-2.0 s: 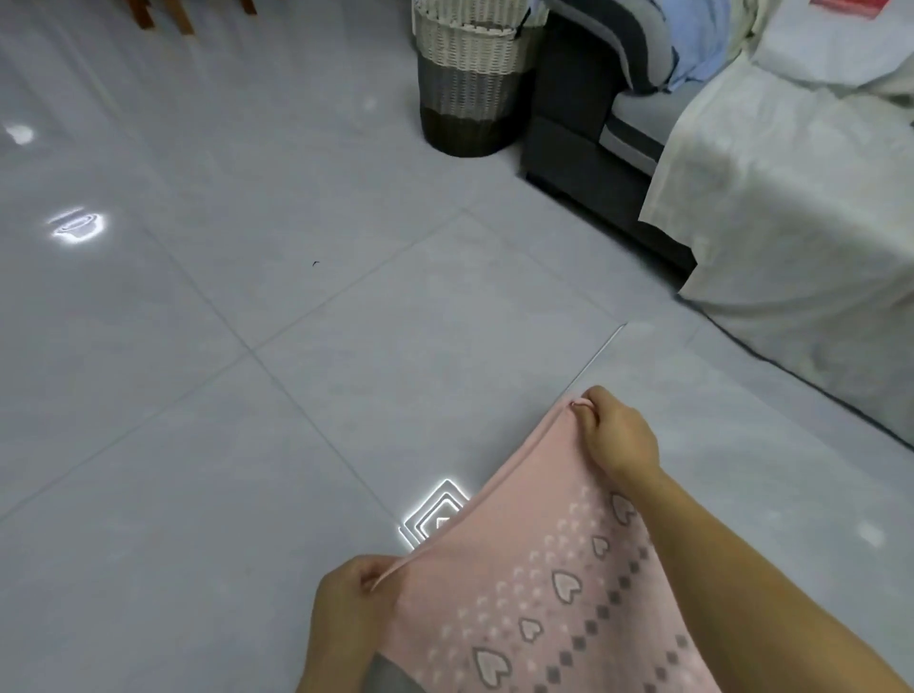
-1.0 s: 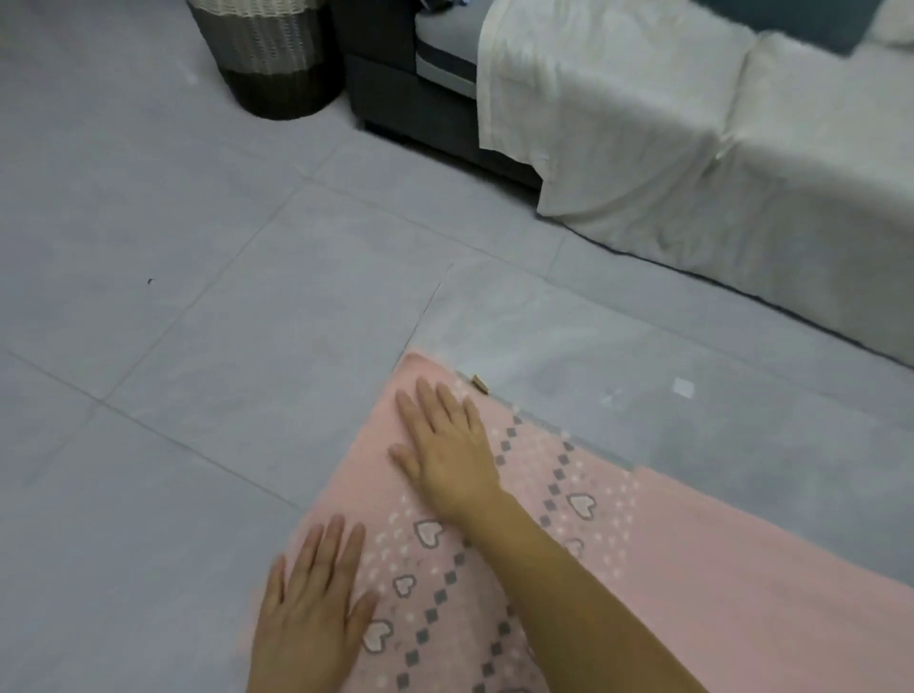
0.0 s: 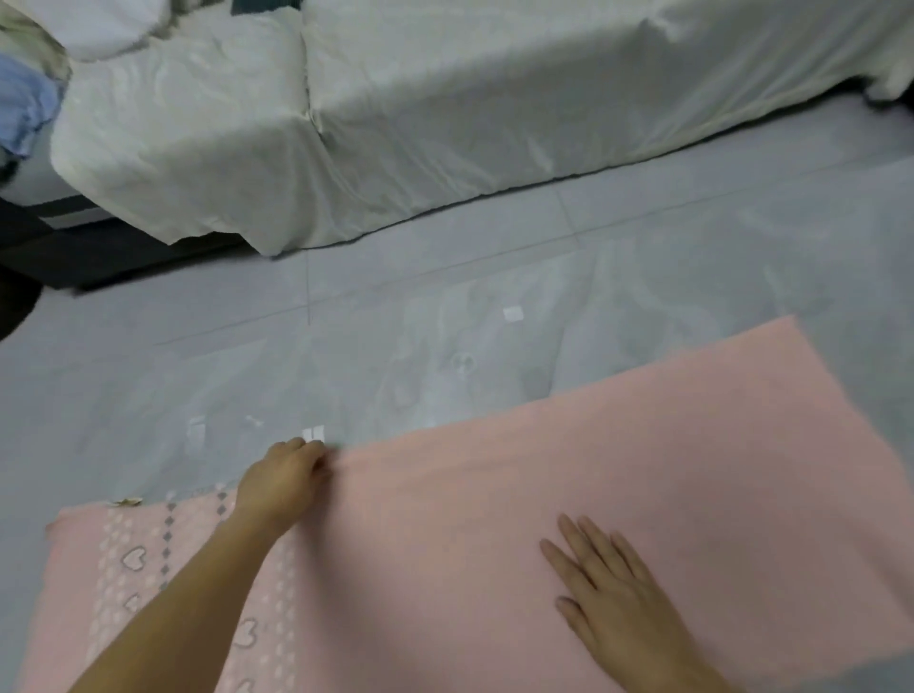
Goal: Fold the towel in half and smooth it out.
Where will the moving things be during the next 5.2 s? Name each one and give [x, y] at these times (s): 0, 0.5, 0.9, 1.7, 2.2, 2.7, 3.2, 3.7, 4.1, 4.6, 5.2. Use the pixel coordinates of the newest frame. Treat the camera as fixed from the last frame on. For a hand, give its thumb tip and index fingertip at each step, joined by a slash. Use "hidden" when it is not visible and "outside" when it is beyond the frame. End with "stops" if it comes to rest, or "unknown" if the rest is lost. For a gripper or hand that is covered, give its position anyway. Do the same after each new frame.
pink towel with heart pattern: [478, 550] [631, 519] [760, 522] [737, 520] [749, 524] [811, 497] [796, 502] [680, 502] [639, 527] [567, 537] [343, 601]
left hand: [318, 462]/[314, 463] [554, 401]/[546, 366] [806, 331]/[773, 324] [711, 361]/[699, 361] [768, 316]/[758, 325] [869, 299]/[818, 263] [837, 319]/[824, 279] outside outside [830, 506]/[829, 505] [446, 669]/[457, 666]
right hand: [561, 587]/[550, 543] outside outside [878, 641]/[894, 623] outside outside outside [880, 362]/[875, 337] [814, 335]/[828, 325] [804, 316]/[772, 273] [500, 350]/[501, 343]

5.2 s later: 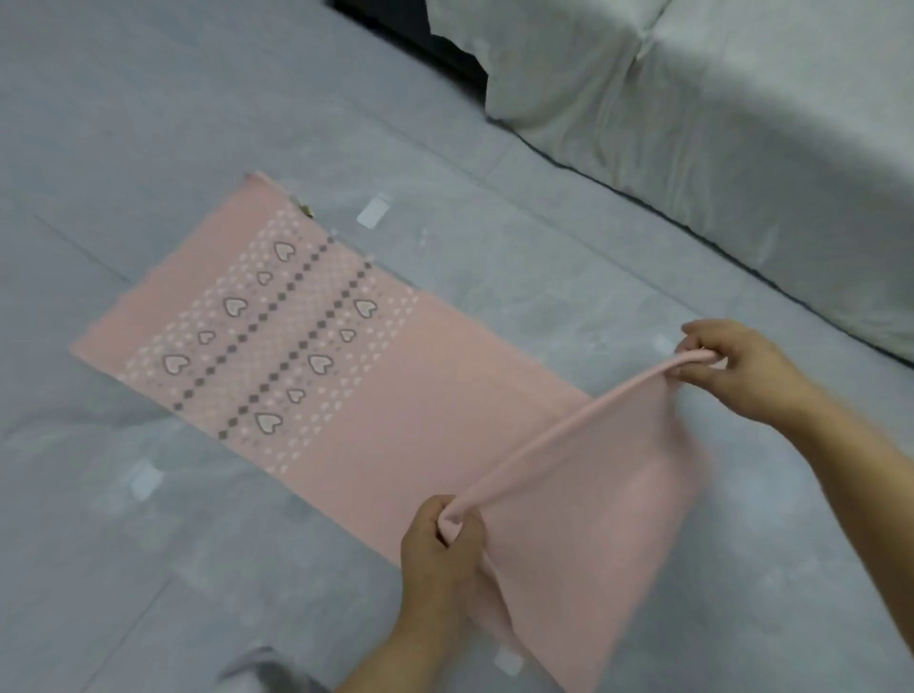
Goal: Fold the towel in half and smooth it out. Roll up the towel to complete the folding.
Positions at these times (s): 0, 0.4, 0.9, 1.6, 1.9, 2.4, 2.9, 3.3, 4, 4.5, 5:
pink towel with heart pattern: [428, 414] [327, 378] [225, 310] [256, 329] [258, 335] [297, 356] [306, 363] [338, 388] [284, 354] [286, 342] [288, 344]
left hand: [475, 514]/[475, 519] [229, 409]/[244, 414] [74, 326]/[77, 332] [102, 324]/[99, 322] [184, 334]/[171, 307] [366, 477]/[360, 423] [454, 572]/[434, 494] [425, 579]/[441, 546] [207, 390]/[195, 394] [163, 326]/[164, 336] [248, 345]/[242, 315]
right hand: [671, 372]/[679, 368] [439, 221]/[436, 221] [243, 144]/[235, 145] [240, 179]/[250, 188] [230, 237]/[239, 205] [383, 344]/[385, 306] [526, 414]/[486, 374] [556, 419]/[533, 420] [378, 259]/[393, 262] [297, 216]/[311, 214] [263, 296]/[261, 264]

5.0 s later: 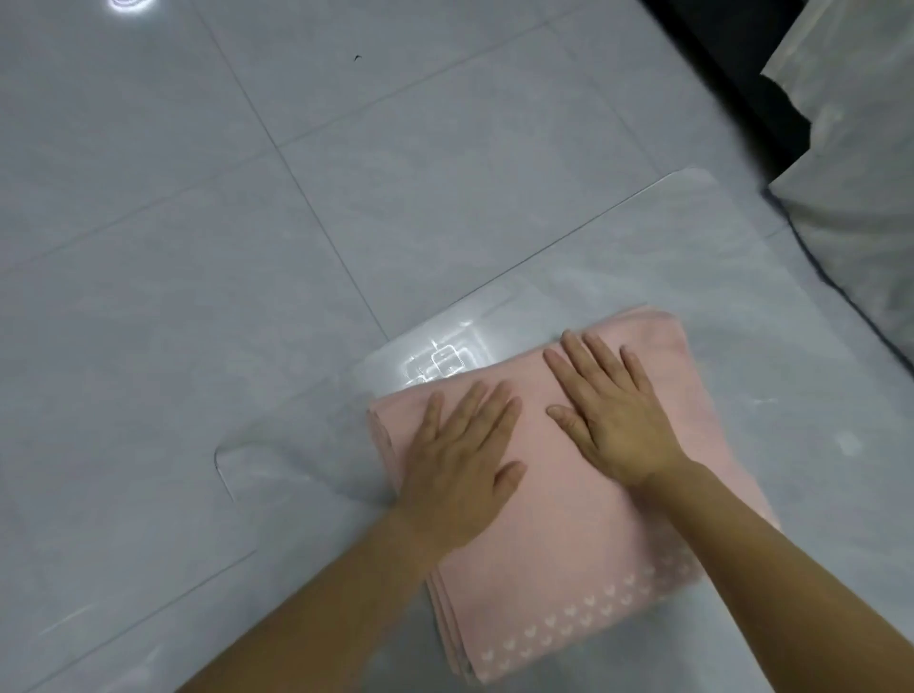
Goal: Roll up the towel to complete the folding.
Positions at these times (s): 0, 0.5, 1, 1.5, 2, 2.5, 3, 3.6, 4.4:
pink towel with heart pattern: [564, 486] [562, 466] [554, 464] [575, 573] [559, 507] [561, 505] [557, 511] [575, 482] [769, 319]
left hand: [515, 462]/[509, 408] [546, 657]/[524, 549] [490, 626]/[520, 564] outside/[487, 644] [419, 439]/[406, 421] [540, 514]/[536, 445] [507, 505]/[504, 448] [495, 444]/[470, 436] [726, 213]/[716, 152]
right hand: [552, 404]/[551, 350] [620, 540]/[605, 461] [739, 532]/[663, 471] [720, 643]/[721, 623] [658, 422]/[691, 407] [601, 444]/[621, 390] [616, 453]/[653, 396] [687, 450]/[681, 458] [861, 382]/outside

